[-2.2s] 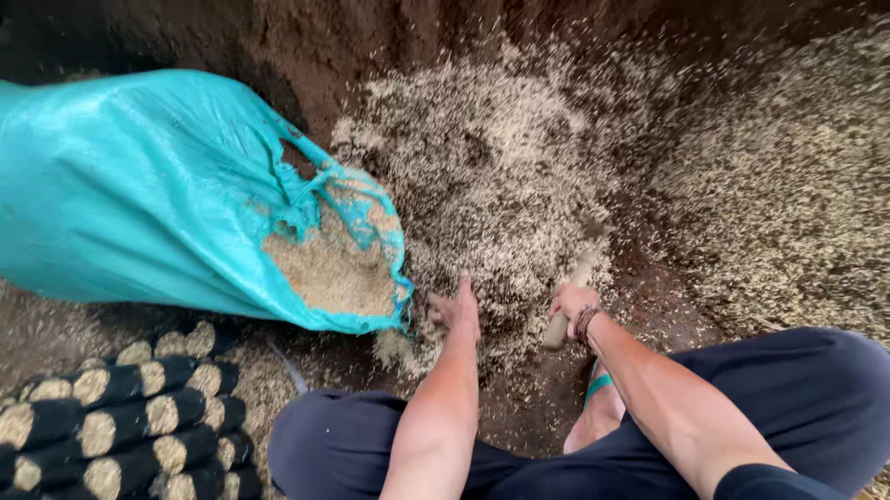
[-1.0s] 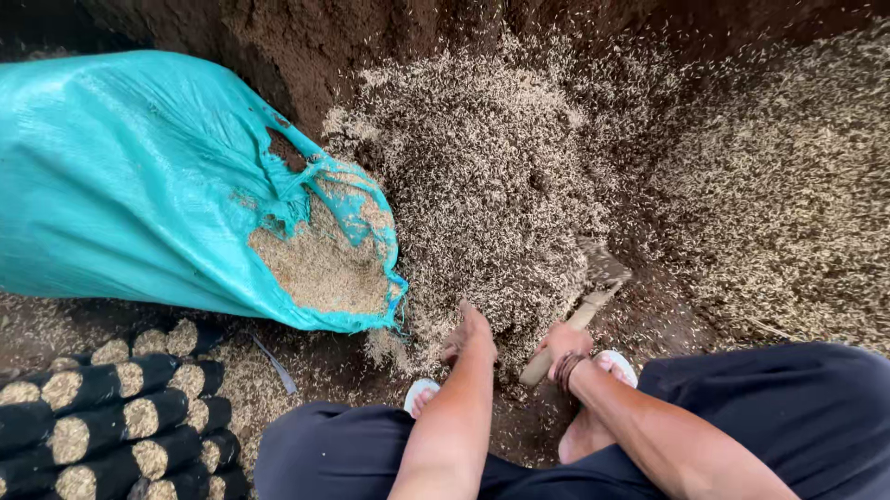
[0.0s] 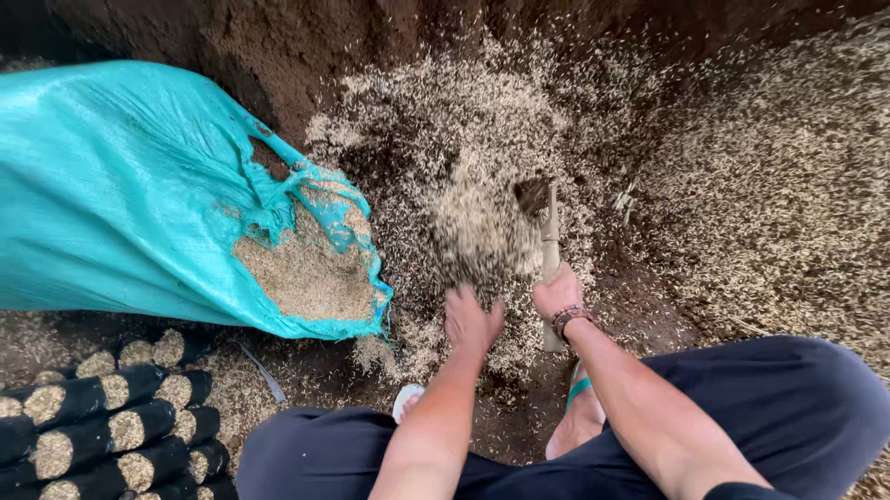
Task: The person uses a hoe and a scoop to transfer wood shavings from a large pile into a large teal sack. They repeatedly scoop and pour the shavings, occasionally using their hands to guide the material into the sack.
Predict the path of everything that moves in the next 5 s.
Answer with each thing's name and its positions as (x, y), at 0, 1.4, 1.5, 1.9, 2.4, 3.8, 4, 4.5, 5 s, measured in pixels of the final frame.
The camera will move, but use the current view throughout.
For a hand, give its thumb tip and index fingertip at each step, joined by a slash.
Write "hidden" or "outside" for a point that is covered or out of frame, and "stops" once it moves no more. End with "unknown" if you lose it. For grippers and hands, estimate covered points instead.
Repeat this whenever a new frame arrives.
short wooden-handled hoe: (551, 250) (537, 197) (518, 213) (581, 213) (518, 279) (462, 243) (394, 318) (342, 401) (425, 354)
left hand: (497, 304)/(465, 288) (435, 269)/(429, 273) (431, 269)/(432, 277) (420, 270)/(395, 304) (441, 244)/(432, 266) (366, 214)/(324, 191) (334, 259)/(289, 236) (313, 327)/(262, 293) (294, 318)/(243, 287)
right hand: (544, 281)/(554, 274) (507, 250)/(520, 239) (503, 259)/(514, 246) (547, 252)/(551, 246) (503, 298)/(510, 298) (476, 279)/(484, 266) (433, 332)/(426, 309) (375, 397)/(351, 379) (437, 352)/(429, 350)

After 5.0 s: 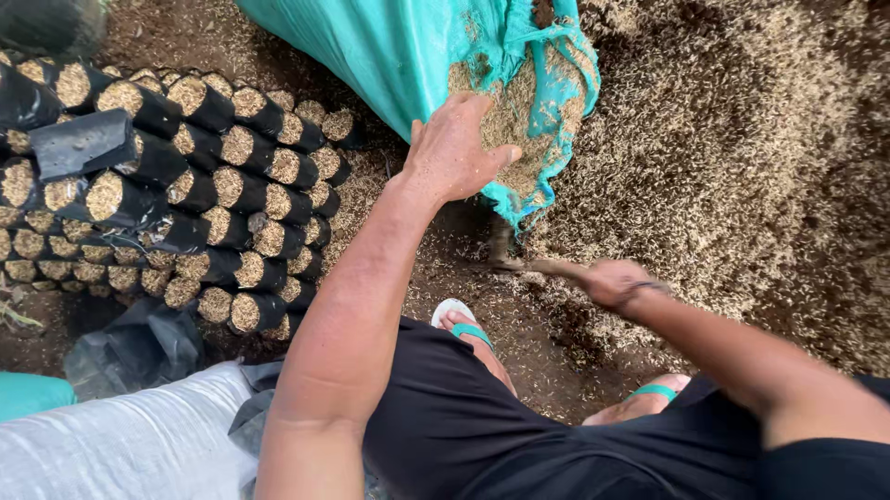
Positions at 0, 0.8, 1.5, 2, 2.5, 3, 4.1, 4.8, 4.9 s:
short wooden-handled hoe: (551, 268) (602, 316) (657, 192) hidden hidden hidden (726, 124) (738, 117) (768, 87)
large torn teal sack: (410, 49) (411, 54) outside (436, 48) (384, 76) (428, 40) outside outside outside
left hand: (514, 154)/(483, 98) (478, 185)/(453, 136) (458, 183)/(454, 171) (526, 161)/(504, 146) (525, 150)/(506, 142) (476, 163)/(463, 158) (448, 170)/(451, 163) (571, 166)/(563, 141) (618, 166)/(609, 130)
right hand: (565, 274)/(553, 267) (648, 315)/(600, 310) (681, 238)/(691, 232) (555, 171)/(564, 156) (540, 154)/(545, 144) (509, 166)/(516, 159) (720, 149)/(776, 158) (736, 166)/(751, 169) (755, 143)/(761, 150)

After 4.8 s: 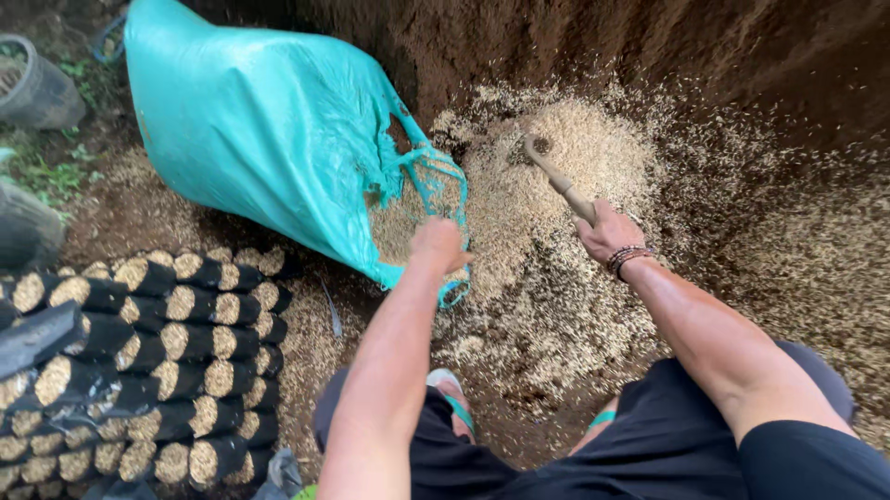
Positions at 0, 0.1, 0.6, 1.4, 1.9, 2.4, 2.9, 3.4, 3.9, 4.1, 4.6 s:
short wooden-handled hoe: (562, 185) (569, 162) (584, 54) (608, 208) (592, 210) (621, 276) (607, 261) (607, 241) (636, 280) (607, 299) (635, 232)
left hand: (457, 250)/(447, 233) (489, 241)/(476, 216) (506, 241)/(490, 201) (528, 236)/(501, 202) (532, 237)/(503, 226) (519, 233)/(477, 264) (527, 213)/(517, 225) (508, 232)/(499, 255) (513, 242)/(488, 270) (522, 233)/(509, 260) (514, 164)/(522, 175)
right hand: (576, 217)/(589, 216) (578, 199)/(587, 202) (578, 93)/(588, 99) (589, 224)/(591, 228) (589, 241)/(592, 239) (598, 287)/(599, 291) (586, 279)/(593, 282) (594, 270)/(603, 265) (611, 295)/(613, 300) (583, 310)/(587, 315) (613, 255)/(622, 255)

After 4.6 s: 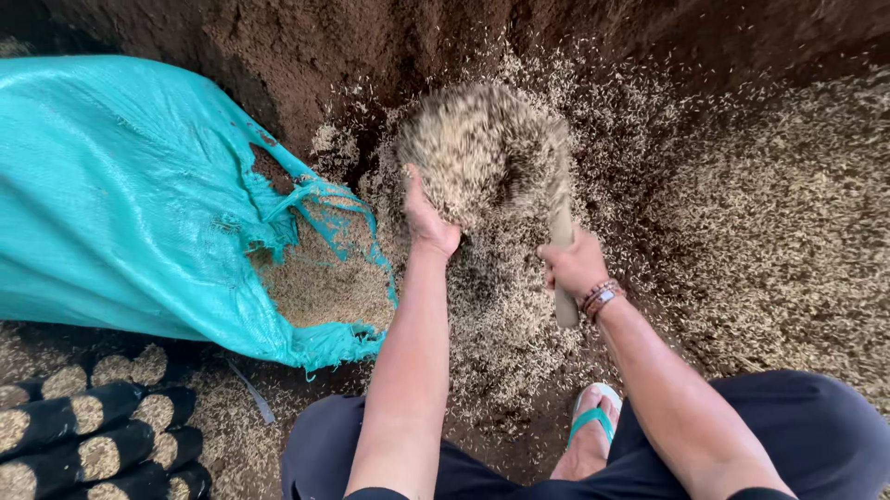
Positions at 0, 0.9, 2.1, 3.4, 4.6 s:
short wooden-handled hoe: (560, 222) (510, 294) (535, 277) (604, 197) (696, 199)
left hand: (413, 174)/(424, 178) (446, 215)/(457, 225) (439, 237)/(441, 259) (430, 242)/(411, 276) (484, 216)/(467, 222)
right hand: (544, 252)/(552, 249) (493, 317)/(498, 318) (519, 288)/(528, 291) (574, 233)/(577, 236) (755, 240)/(767, 227)

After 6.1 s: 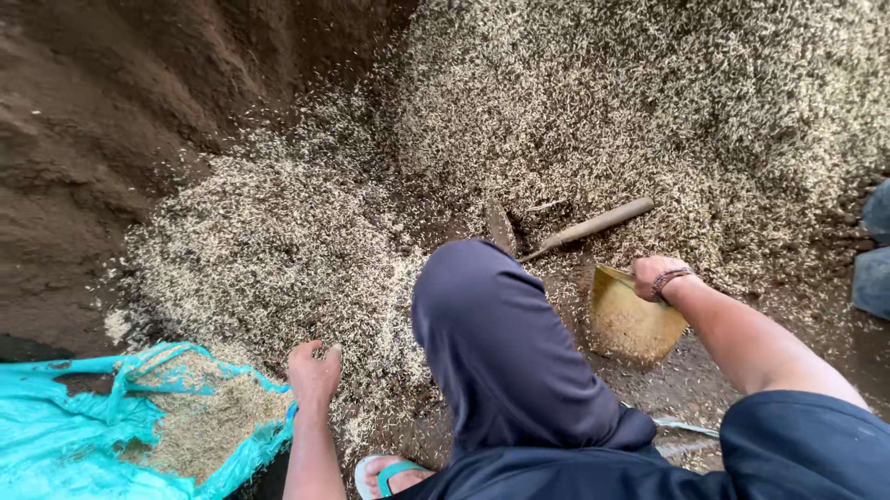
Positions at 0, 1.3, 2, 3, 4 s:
yellow plastic scoop: (634, 317) (458, 287) (435, 185) (383, 287) (423, 181)
left hand: (337, 346)/(319, 344) (347, 337)/(309, 378) (328, 356)/(311, 384) (291, 322)/(272, 330) (349, 354)/(318, 379)
right hand: (635, 279)/(639, 281) (459, 276)/(466, 255) (441, 176)/(441, 145) (407, 267)/(397, 284) (422, 180)/(452, 147)

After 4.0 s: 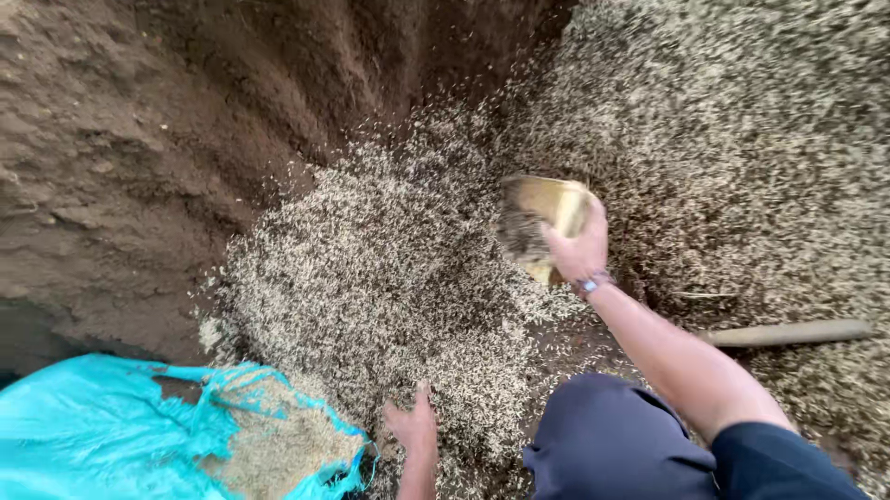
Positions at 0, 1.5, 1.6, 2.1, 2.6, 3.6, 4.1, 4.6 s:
yellow plastic scoop: (542, 226) (458, 313) (485, 277) (647, 113) (567, 329) (578, 162) (496, 249) (402, 306)
left hand: (423, 387)/(386, 402) (373, 350)/(354, 339) (372, 358)/(356, 351) (418, 365)/(390, 374) (436, 412)/(392, 433) (404, 374)/(376, 366) (433, 403)/(395, 419) (439, 405)/(400, 431)
right hand: (543, 226)/(586, 191) (500, 295)/(487, 305) (528, 261)/(504, 264) (671, 94)/(720, 115) (579, 325)/(585, 280) (607, 145)/(579, 150) (497, 246)/(532, 207) (424, 323)/(387, 299)

